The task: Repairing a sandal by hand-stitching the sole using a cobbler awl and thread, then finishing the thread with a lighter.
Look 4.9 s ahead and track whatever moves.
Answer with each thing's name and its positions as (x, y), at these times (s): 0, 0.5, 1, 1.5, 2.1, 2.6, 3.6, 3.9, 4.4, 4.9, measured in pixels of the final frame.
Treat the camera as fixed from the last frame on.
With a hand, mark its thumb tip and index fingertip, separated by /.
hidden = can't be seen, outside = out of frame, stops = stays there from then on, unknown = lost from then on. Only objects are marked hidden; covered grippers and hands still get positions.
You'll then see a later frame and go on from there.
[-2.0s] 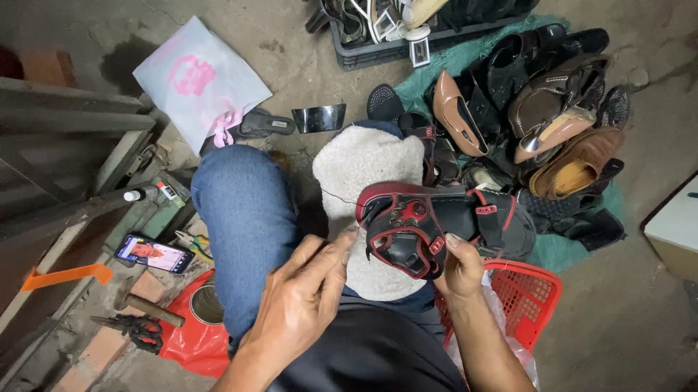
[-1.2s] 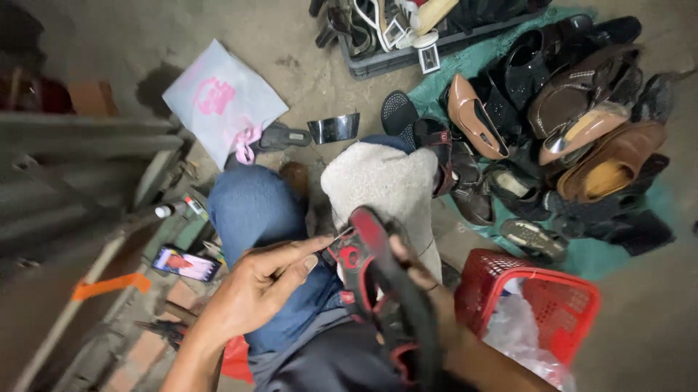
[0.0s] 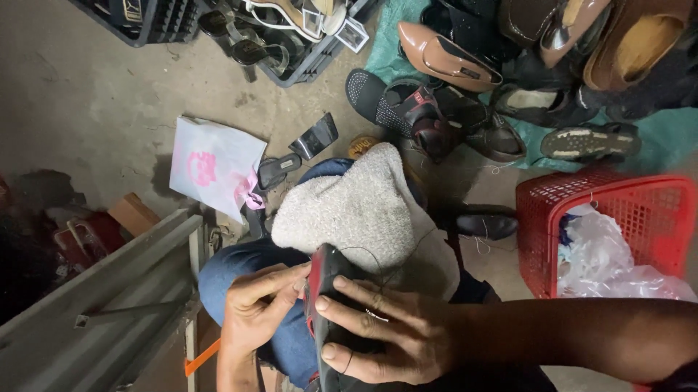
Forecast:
black and red sandal: (333, 332) (347, 362) (369, 369) (349, 357) (358, 352) (354, 344) (335, 357) (333, 348) (327, 342) (327, 342)
wooden-handled awl: hidden hidden hidden hidden hidden (311, 302) (291, 294) (283, 303) (273, 309) (273, 309)
black thread: (365, 256) (405, 276) (397, 316) (411, 282) (425, 272) (360, 277) hidden hidden (335, 291) (333, 276)
left hand: (301, 283)/(310, 265) (298, 309)/(312, 291) (308, 339)/(315, 333) (310, 304)/(303, 328) (313, 325)/(314, 309) (304, 313)/(314, 292) (261, 336)/(269, 327) (243, 352)/(232, 340) (256, 320)/(225, 320) (246, 329)/(232, 318)
right hand: (360, 375)/(331, 354) outside/(322, 386) outside outside/(321, 389) (346, 389)/(335, 387) outside/(343, 381) (302, 316)/(289, 302) (301, 318)/(296, 307) (332, 299)/(329, 291) (328, 293)/(327, 285)

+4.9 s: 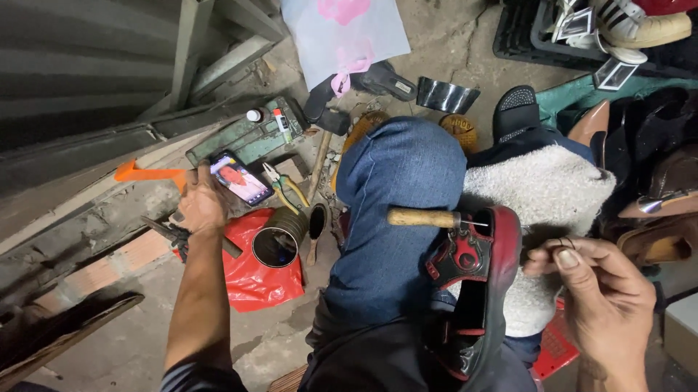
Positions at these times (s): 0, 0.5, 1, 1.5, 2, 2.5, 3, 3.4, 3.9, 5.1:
black and red sandal: (480, 289) (480, 289) (480, 289) (485, 295) (475, 290) (492, 289) (494, 287) (498, 285) (499, 285) (500, 278)
wooden-handled awl: (434, 218) (434, 218) (439, 215) (470, 216) (456, 209) (464, 207) (472, 206) (478, 204) hidden (429, 217)
black thread: (562, 242) (542, 227) (543, 220) (548, 221) (547, 217) (535, 226) (546, 214) (531, 211) hidden (528, 195)
left hand: (214, 188)/(205, 164) (213, 192)/(211, 182) (455, 264)/(453, 240) (489, 239)/(475, 239) (486, 226)/(481, 224) (481, 225)/(479, 229) (470, 226)/(483, 224) (471, 222)/(486, 220) (482, 230)/(484, 222) (492, 244)/(416, 209)
right hand: (562, 254)/(559, 245) (546, 245)/(542, 228) (538, 240)/(535, 216) (570, 230)/(571, 217) (542, 235)/(552, 203) (538, 245)/(539, 224) (560, 234)/(552, 213) (542, 230)/(541, 208) (560, 251)/(541, 200) (543, 242)/(510, 199)

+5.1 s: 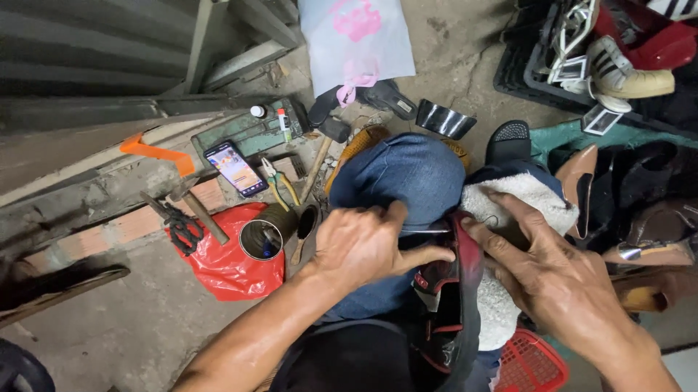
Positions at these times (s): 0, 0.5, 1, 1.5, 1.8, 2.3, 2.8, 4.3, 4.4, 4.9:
black and red sandal: (456, 296) (453, 296) (453, 296) (453, 296) (458, 312) (456, 309) (454, 309) (452, 296) (457, 294) (458, 305)
wooden-handled awl: (404, 232) (366, 242) (387, 233) (384, 232) (388, 237) (381, 253) (409, 236) (436, 249) (433, 249) (462, 240)
black thread: (489, 221) (470, 222) (452, 222) (434, 223) (450, 226) (443, 223) (453, 229) (481, 314) hidden hidden
left hand: (447, 261)/(386, 220) (402, 267)/(373, 234) (406, 241)/(392, 234) (397, 240)/(388, 238) (400, 243)/(390, 240) (418, 267)/(408, 250) (445, 235)/(450, 236) (429, 249)/(448, 237) (431, 248)/(449, 235) (452, 241)/(470, 235)
right hand: (498, 267)/(471, 222) (496, 276)/(493, 228) (535, 263)/(525, 277) (524, 290)/(521, 280) (452, 253)/(466, 221) (452, 235)/(455, 223) (458, 234)/(460, 219) (472, 315)/(487, 305) (493, 309)/(491, 293) (499, 321)/(502, 306)

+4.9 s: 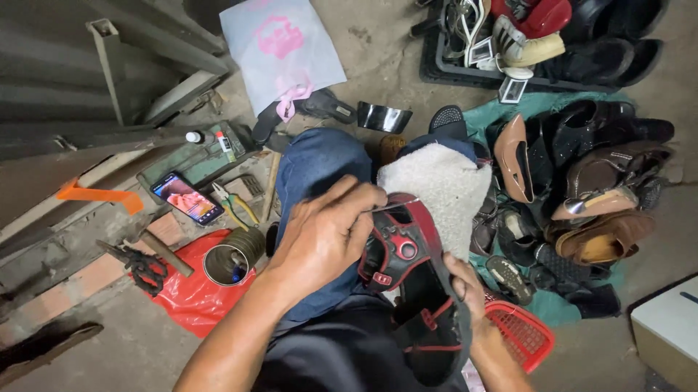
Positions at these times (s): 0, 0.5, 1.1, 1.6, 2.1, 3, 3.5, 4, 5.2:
wooden-handled awl: (373, 210) (375, 213) (380, 212) (385, 214) (384, 213) (369, 229) (344, 227) (356, 193) (395, 216)
left hand: (364, 212)/(380, 204) (370, 215)/(381, 212) (358, 215)/(367, 226) (380, 212)/(385, 208) (385, 218)/(391, 201) (398, 235)/(400, 239) (371, 229)/(375, 230) (373, 199)/(377, 204) (394, 215)/(414, 164)
right hand: (456, 292)/(455, 276) (447, 297)/(453, 282) (461, 289)/(462, 267) (450, 300)/(467, 276) (448, 304)/(466, 278) (458, 293)/(465, 279) (454, 282)/(451, 262) (443, 299)/(459, 277) (459, 277)/(450, 257)

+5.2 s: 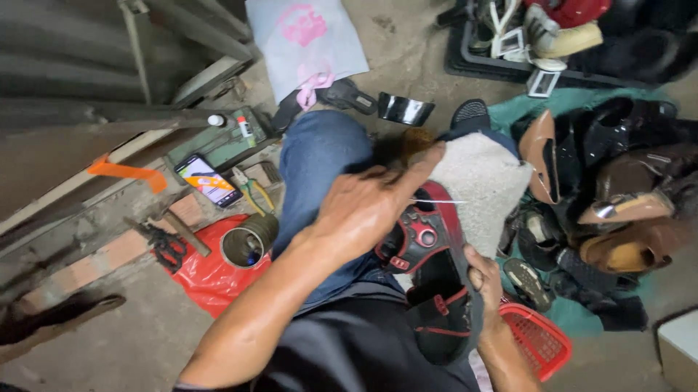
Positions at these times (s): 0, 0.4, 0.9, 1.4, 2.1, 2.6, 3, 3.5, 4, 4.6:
black and red sandal: (434, 268) (441, 267) (440, 266) (414, 262) (400, 267) (400, 263) (400, 263) (400, 263) (400, 258) (412, 263)
wooden-handled awl: (414, 200) (410, 195) (401, 197) (351, 241) (346, 259) (400, 222) (380, 207) stops
black thread: hidden hidden hidden hidden hidden (495, 225) (466, 214) (448, 212) (448, 212) (455, 226)
left hand: (413, 200)/(437, 148) (386, 196)/(433, 147) (407, 214)/(433, 173) (369, 251)/(377, 220) (381, 262)/(381, 262) (412, 226)/(404, 225) (381, 207)/(374, 209) (371, 216)/(382, 205) (376, 210)/(386, 203) (385, 203)/(393, 192)
right hand: (476, 273)/(468, 252) (480, 275)/(479, 253) (483, 274)/(477, 249) (455, 280)/(461, 263) (451, 265)/(458, 242) (566, 268)/(564, 263) (493, 229)/(513, 210) (463, 231)/(455, 243) (469, 229)/(459, 239) (476, 249)/(470, 255)

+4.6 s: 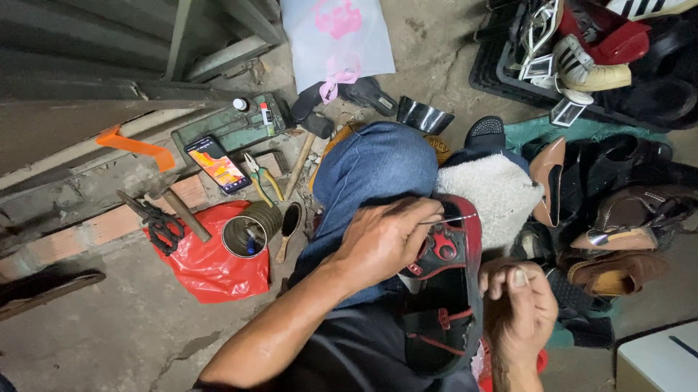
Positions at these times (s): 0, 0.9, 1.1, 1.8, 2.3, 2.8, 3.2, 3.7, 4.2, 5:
black and red sandal: (445, 281) (482, 284) (480, 285) (479, 285) (481, 287) (489, 285) (528, 276) (533, 267) (536, 272) (453, 298)
wooden-handled awl: (425, 223) (436, 230) (434, 232) (435, 232) (433, 234) (392, 228) (361, 203) (472, 254) (474, 252) (470, 237)
black thread: (486, 248) (462, 212) (460, 212) (460, 214) (456, 216) (431, 225) (427, 213) (389, 207) (389, 207) hidden
left hand: (430, 221)/(440, 212) (447, 229)/(455, 220) (444, 229)/(453, 222) (442, 231)/(451, 223) (442, 231)/(453, 224) (420, 215)/(430, 208) (386, 197)/(390, 180) (447, 280)/(475, 251) (453, 276)/(483, 248) (442, 246)/(473, 239)
right hand: (509, 274)/(500, 278) (497, 276)/(491, 251) (496, 279)/(489, 255) (504, 280)/(500, 259) (505, 277)/(506, 259) (498, 277)/(504, 263) (514, 272)/(527, 261) (527, 279)/(518, 269) (517, 281)/(514, 277) (454, 294)/(486, 260)

